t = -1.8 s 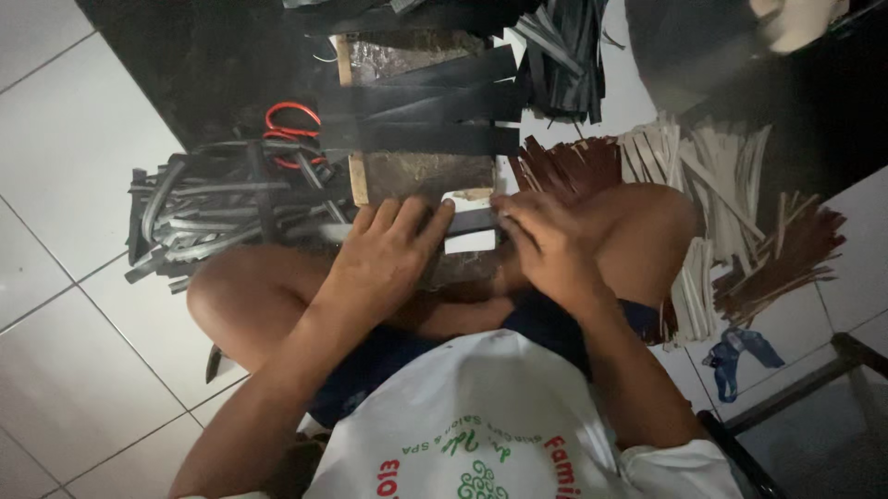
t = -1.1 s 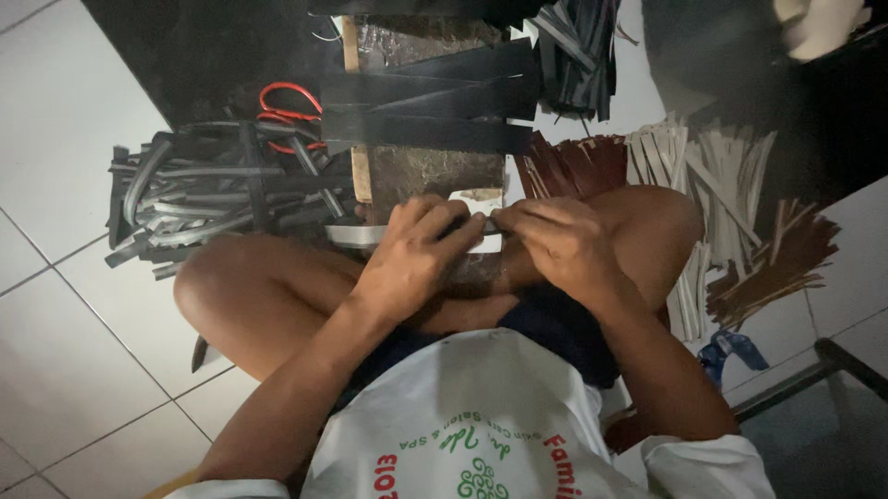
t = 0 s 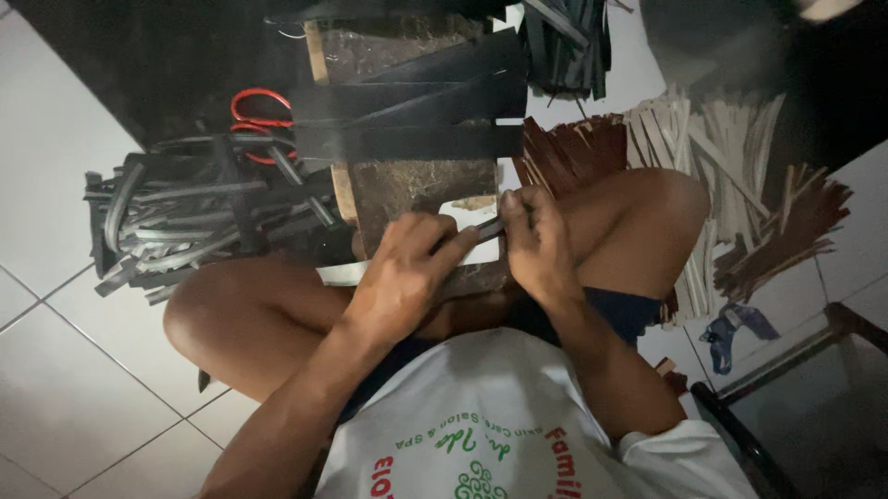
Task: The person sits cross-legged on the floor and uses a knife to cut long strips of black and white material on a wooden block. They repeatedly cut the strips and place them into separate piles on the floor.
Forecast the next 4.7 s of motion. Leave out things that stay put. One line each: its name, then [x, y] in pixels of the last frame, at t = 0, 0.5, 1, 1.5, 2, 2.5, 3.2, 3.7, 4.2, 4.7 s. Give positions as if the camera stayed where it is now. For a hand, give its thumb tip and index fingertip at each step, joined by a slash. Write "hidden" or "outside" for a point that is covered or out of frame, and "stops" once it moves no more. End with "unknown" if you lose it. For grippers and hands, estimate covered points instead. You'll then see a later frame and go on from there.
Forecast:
black strip with pale underside: [433, 249] [447, 248] [471, 245] [486, 242] [491, 238] [490, 231] [507, 209] hidden hidden hidden
black strip with pale underside: [411, 144] [411, 144] [411, 144] [411, 144] [411, 144] [411, 144] [411, 144] [411, 144] [408, 140] [403, 246]
left hand: [451, 265]/[474, 232] [450, 265]/[476, 234] [452, 263]/[476, 235] [451, 264]/[479, 237] [450, 272]/[481, 241] [455, 269]/[479, 241] [482, 254]/[482, 239] [393, 175]/[397, 146] [416, 160]/[427, 110] [445, 265]/[440, 238]
right hand: [510, 199]/[505, 206] [517, 191]/[512, 198] [516, 184]/[513, 191] [512, 174]/[513, 180] [509, 160]/[512, 166] [502, 152]/[510, 161] [557, 107]/[555, 101] [785, 60]/[776, 69] [501, 142]/[513, 108] [498, 246]/[486, 227]

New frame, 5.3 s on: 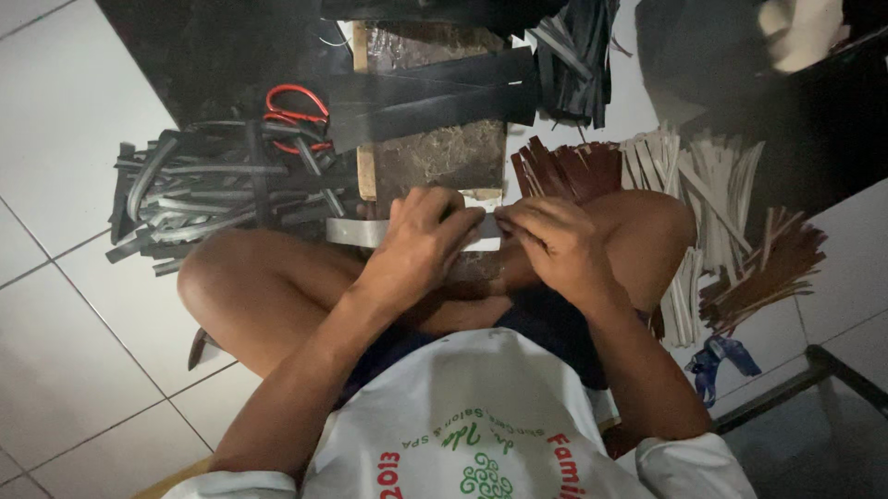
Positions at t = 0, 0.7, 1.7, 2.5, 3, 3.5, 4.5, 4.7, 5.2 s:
black strip with pale underside: [423, 230] [425, 246] [467, 240] [494, 240] [498, 230] [478, 228] [426, 224] [425, 225] [435, 237]
left hand: [473, 239]/[481, 212] [476, 253]/[493, 227] [457, 251]/[483, 228] [463, 259]/[487, 234] [460, 261]/[495, 229] [519, 250]/[523, 229] [473, 242]/[480, 215] [469, 246]/[481, 218] [468, 260]/[488, 223]
right hand: [515, 226]/[505, 211] [509, 216]/[505, 218] [521, 197]/[512, 210] [514, 176]/[518, 186] [511, 161]/[519, 173] [711, 237]/[738, 224] [505, 233]/[498, 211] [514, 235]/[501, 216] [524, 223]/[518, 210]

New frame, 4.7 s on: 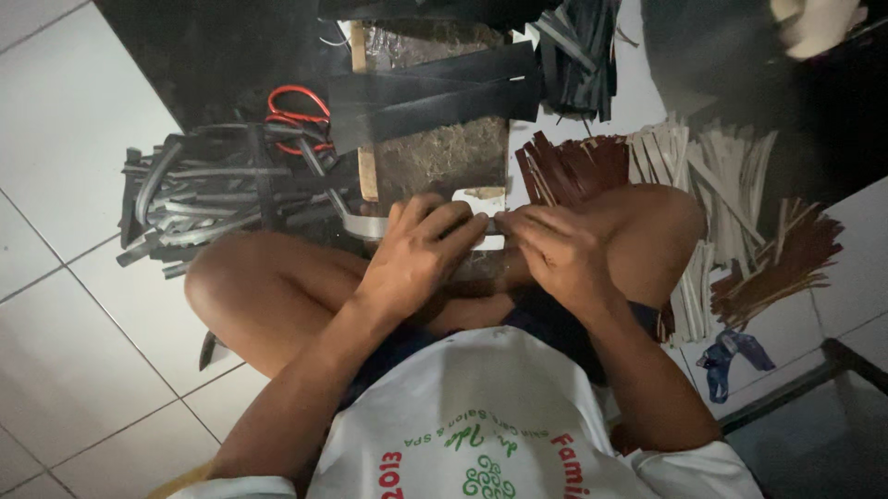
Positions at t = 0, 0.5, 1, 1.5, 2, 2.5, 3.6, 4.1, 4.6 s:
black strip with pale underside: [427, 226] [438, 238] [439, 249] [447, 250] [474, 248] [491, 246] [500, 235] [553, 175] outside
left hand: [472, 246]/[484, 218] [471, 260]/[491, 222] [458, 272]/[482, 234] [458, 259]/[483, 233] [461, 256]/[485, 232] [464, 255]/[487, 232] [471, 267]/[496, 238] [477, 252]/[493, 227] [414, 62]/outside
right hand: [518, 233]/[504, 215] [528, 221]/[522, 207] [513, 211]/[510, 218] [520, 204]/[516, 216] [522, 194]/[519, 203] [519, 176]/[522, 185] [516, 150]/[524, 161] [612, 79]/[615, 98] outside

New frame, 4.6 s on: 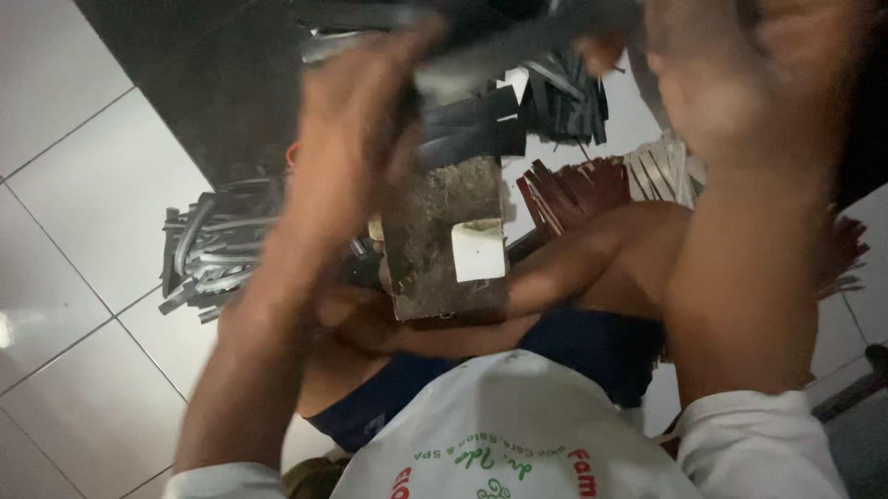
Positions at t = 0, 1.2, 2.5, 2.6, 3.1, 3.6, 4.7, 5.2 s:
black strip with pale underside: [451, 144] [426, 257] [433, 283] [435, 279] [449, 278] [485, 274] [511, 270] [567, 210]
left hand: [406, 122]/[424, 16] [475, 259]/[476, 230] [482, 277]/[492, 250] [473, 288]/[486, 254] [466, 292]/[482, 263] [465, 290]/[484, 264] [472, 295]/[494, 268] [491, 279]/[499, 258]
right hand: [629, 14]/[623, 24] [514, 273]/[500, 258] [515, 233]/[513, 238] [514, 230]/[512, 238] [524, 224]/[520, 236] [536, 215]/[534, 227] [525, 185]/[530, 196] [674, 119]/[681, 121]

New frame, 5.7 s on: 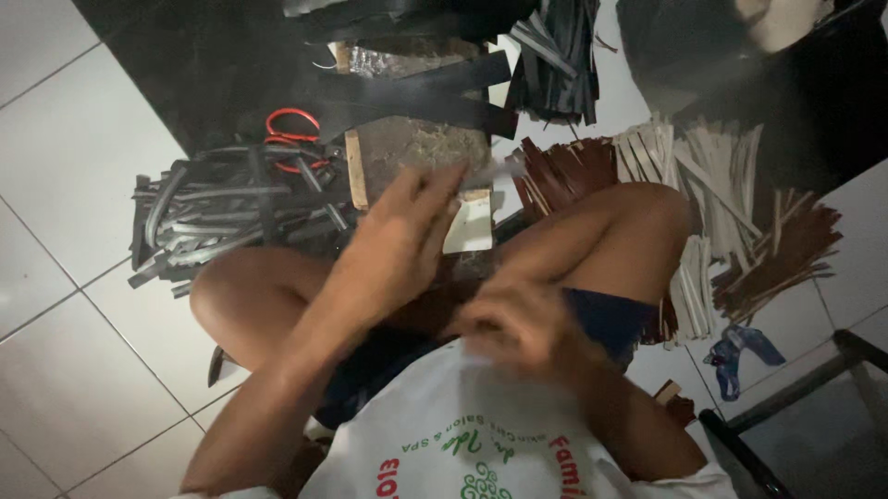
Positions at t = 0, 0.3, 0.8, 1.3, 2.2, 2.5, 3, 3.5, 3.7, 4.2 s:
black strip with pale underside: [472, 180] [446, 225] [418, 239] [427, 247] [442, 264] [463, 258] [485, 258] [492, 255] [496, 250] [495, 241]
left hand: [453, 208]/[461, 161] [453, 255]/[446, 204] [471, 244]/[473, 222] [462, 262]/[479, 231] [447, 270]/[472, 242] [450, 267]/[475, 241] [456, 269]/[477, 245] [459, 275]/[479, 249] [457, 274]/[477, 249] [471, 267]/[484, 245]
right hand: [465, 339]/[468, 314] [492, 222]/[485, 201] [504, 229]/[491, 213] [520, 228]/[509, 212] [513, 213]/[510, 224] [517, 206]/[515, 217] [519, 195]/[519, 205] [516, 176]/[523, 190] [515, 172]/[521, 186] [513, 168]/[520, 179]

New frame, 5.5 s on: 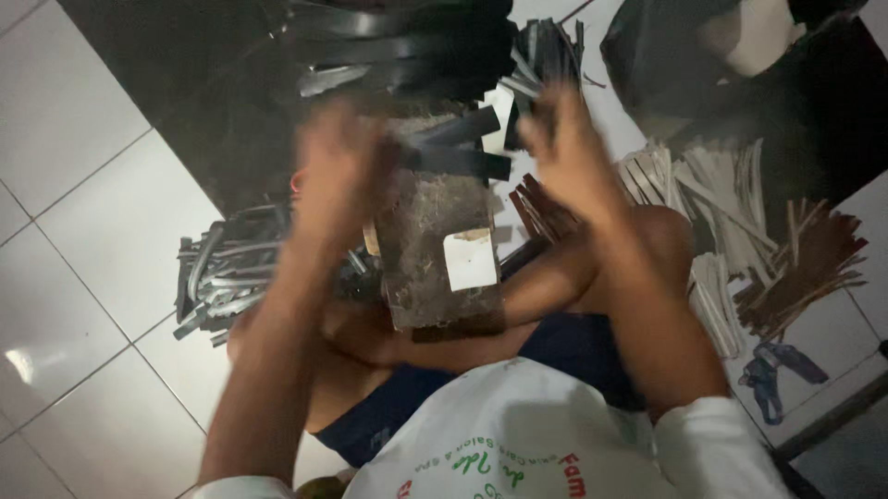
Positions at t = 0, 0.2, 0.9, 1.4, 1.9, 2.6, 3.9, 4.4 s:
black strip with pale underside: [427, 158] [435, 163] [429, 272] [422, 281] [431, 297] [466, 289] [507, 277] [539, 226]
left hand: [394, 165]/[385, 125] [452, 186]/[457, 141] [471, 282]/[475, 255] [463, 293]/[477, 262] [479, 292]/[494, 261] [461, 303]/[478, 277] [488, 320]/[493, 281] [494, 300]/[502, 276]
right hand: [519, 115]/[541, 91] [511, 174]/[511, 158] [512, 267]/[499, 243] [514, 264]/[494, 256] [514, 251]/[512, 251] [525, 237]/[520, 243] [510, 202]/[522, 206] [599, 142]/[609, 148]

